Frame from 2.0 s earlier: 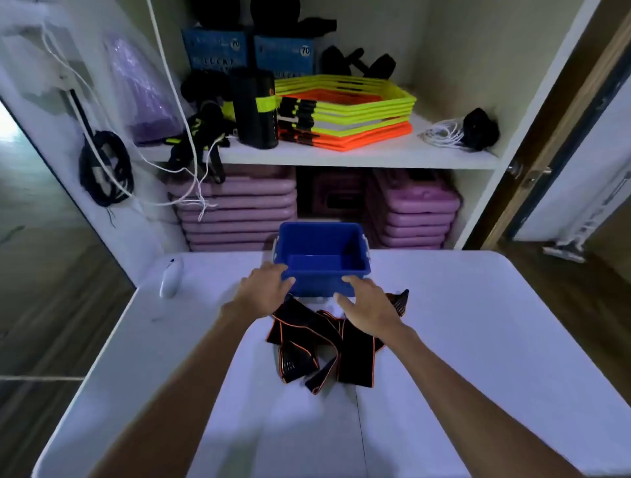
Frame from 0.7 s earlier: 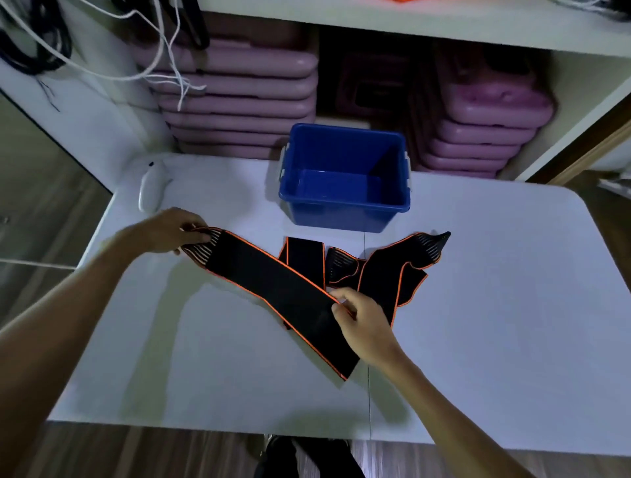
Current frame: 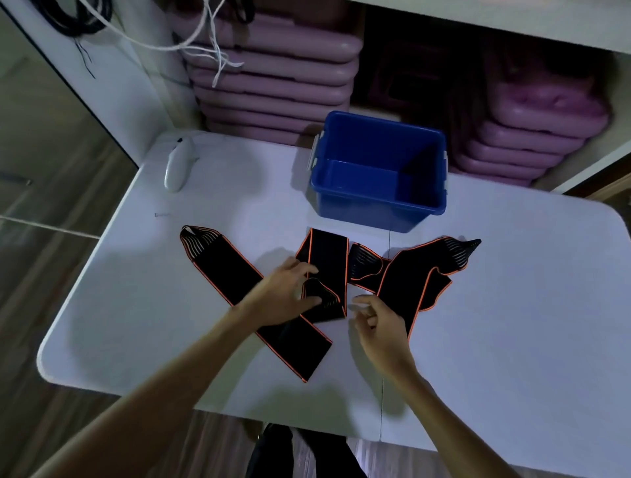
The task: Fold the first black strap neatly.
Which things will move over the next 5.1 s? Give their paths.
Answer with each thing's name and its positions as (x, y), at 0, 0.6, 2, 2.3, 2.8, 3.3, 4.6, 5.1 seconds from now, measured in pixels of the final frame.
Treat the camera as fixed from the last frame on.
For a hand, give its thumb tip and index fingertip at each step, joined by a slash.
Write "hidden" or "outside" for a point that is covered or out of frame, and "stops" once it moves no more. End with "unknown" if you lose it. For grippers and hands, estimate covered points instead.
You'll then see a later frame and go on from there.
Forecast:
black strap with orange trim: (246, 292) (246, 292) (246, 292) (246, 292) hidden hidden (242, 337) hidden
black strap with orange trim: (326, 271) (320, 255) (245, 290) (245, 290) (250, 291) (248, 297) (240, 296) (243, 296)
left hand: (318, 299)/(315, 276) (290, 191)/(300, 182) (181, 223)/(181, 221) (198, 239)/(183, 222) (230, 267)/(214, 241) (230, 272)/(211, 247) (292, 386)/(276, 367) (192, 240)/(171, 228)
right hand: (360, 314)/(351, 303) (332, 294)/(330, 270) (276, 371)/(290, 304) (281, 366)/(288, 307) (286, 367)/(299, 315) (286, 374)/(296, 323) (313, 352)/(290, 337) (264, 385)/(269, 314)

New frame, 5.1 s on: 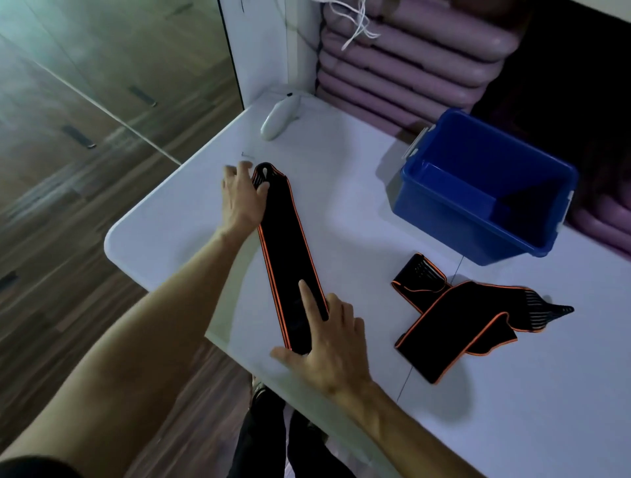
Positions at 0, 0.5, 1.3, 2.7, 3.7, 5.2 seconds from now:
black strap with orange trim: (289, 256) (281, 250) (283, 250) (280, 249) stops
left hand: (265, 185)/(251, 168) (252, 165)/(251, 163) (248, 179)/(249, 164) (298, 347)/(293, 320) (289, 307)/(279, 299) (283, 292)/(275, 279)
right hand: (276, 347)/(308, 282) (287, 345)/(306, 298) (281, 349)/(306, 294) (324, 335)/(313, 307) (307, 297)/(307, 290) (299, 311)/(300, 276)

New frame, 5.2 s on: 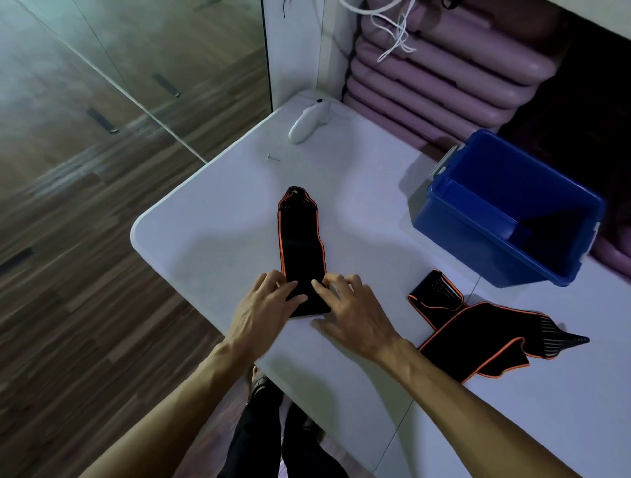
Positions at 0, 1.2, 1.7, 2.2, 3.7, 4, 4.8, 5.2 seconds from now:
black strap with orange trim: (302, 251) (291, 251) (293, 258) (285, 251) (293, 271) (309, 272) (418, 229) (411, 243)
black strap with orange trim: (302, 249) (291, 247) (293, 254) (285, 247) (293, 268) (310, 269) (419, 226) (412, 241)
left hand: (303, 296)/(295, 282) (293, 282)/(285, 272) (283, 255)/(285, 235) (294, 296)/(288, 272) (285, 284)/(289, 256) (302, 285)/(306, 255) (407, 233)/(416, 201) (406, 248)/(411, 222)
right hand: (316, 316)/(318, 281) (311, 300)/(310, 266) (316, 294)/(309, 264) (310, 284)/(303, 258) (300, 280)/(310, 246) (310, 289)/(324, 260) (418, 243)/(436, 218) (411, 253)/(427, 234)

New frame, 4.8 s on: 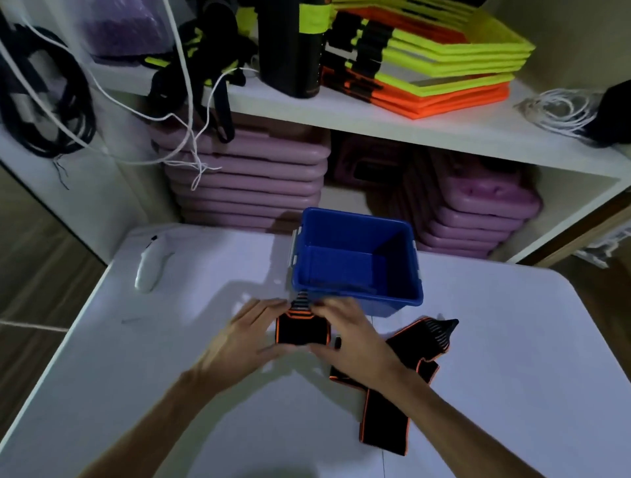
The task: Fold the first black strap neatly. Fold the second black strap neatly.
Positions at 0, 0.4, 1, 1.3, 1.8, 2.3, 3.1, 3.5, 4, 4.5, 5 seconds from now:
black strap with orange trim: (409, 353) (409, 353) (409, 353) (396, 369) (427, 392) (448, 412) (374, 475) outside outside stops
black strap with orange trim: (342, 375) (342, 375) (342, 375) (342, 375) (342, 375) (342, 375) (342, 375) (342, 375) (424, 390) (391, 397) (332, 411)
left hand: (294, 343)/(288, 306) (303, 340)/(296, 311) (308, 378)/(312, 352) (382, 422)/(380, 392) (471, 438)/(479, 435) (425, 329)/(415, 309) (263, 416)/(250, 408) (209, 403)/(202, 392) (401, 393)/(373, 378) (314, 364)/(315, 367) (241, 387)/(239, 405)
right hand: (307, 344)/(311, 309) (310, 339)/(314, 313) (351, 369)/(360, 339) (425, 402)/(435, 376) (486, 436)/(491, 411) (489, 475)/(501, 462) outside outside/(395, 470) (463, 409)/(462, 369) (454, 389)/(443, 375) (419, 402)/(408, 391)

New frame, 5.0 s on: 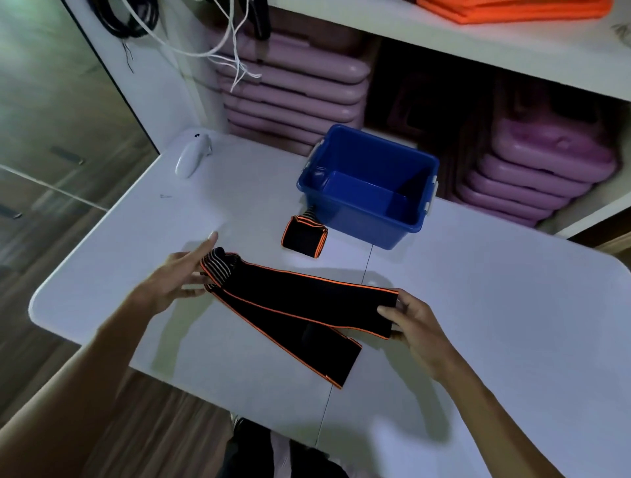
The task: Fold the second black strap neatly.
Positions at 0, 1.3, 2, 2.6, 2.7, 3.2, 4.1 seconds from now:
black strap with orange trim: (294, 338) (294, 338) hidden hidden hidden hidden (231, 334)
black strap with orange trim: (301, 297) (275, 312) (275, 315) (268, 307) (269, 307) (269, 308) (255, 299)
left hand: (223, 243)/(224, 265) (196, 257)/(198, 244) (239, 291)/(234, 263) (226, 275)/(225, 250) (228, 279)/(228, 256) (239, 297)/(238, 267) (272, 407)/(271, 381)
right hand: (381, 309)/(372, 296) (314, 381)/(324, 325) (314, 375)/(323, 339) (302, 381)/(309, 341) (298, 383)/(306, 343) (289, 389)/(298, 343) (303, 379)/(292, 362)

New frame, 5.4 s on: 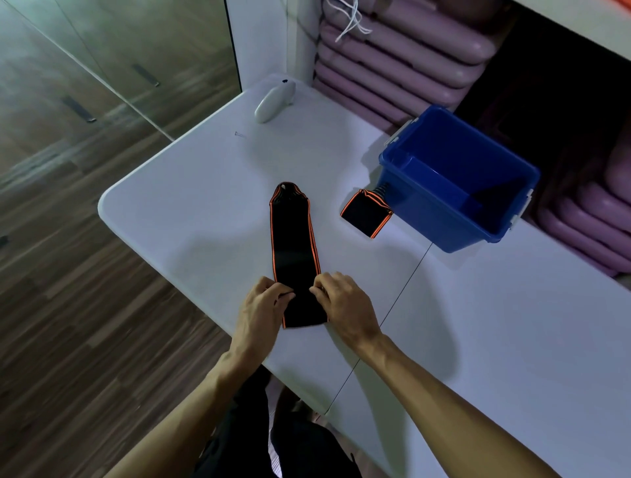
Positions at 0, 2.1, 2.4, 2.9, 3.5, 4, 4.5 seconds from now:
black strap with orange trim: (295, 256) (294, 254) (299, 253) (308, 242) (310, 245) (308, 244) (306, 253)
black strap with orange trim: (295, 253) (295, 251) (299, 250) (308, 239) (310, 243) (308, 242) (306, 250)
left hand: (289, 295)/(291, 292) (285, 314)/(291, 294) (285, 319)/(288, 299) (288, 262)/(290, 254) (295, 292)/(293, 261) (298, 250)/(283, 258) (292, 295)/(290, 256)
right hand: (313, 287)/(319, 287) (313, 323)/(307, 293) (309, 318)/(310, 292) (311, 271)/(316, 277) (309, 278)/(321, 263) (317, 258)/(325, 247) (315, 291)/(318, 254)

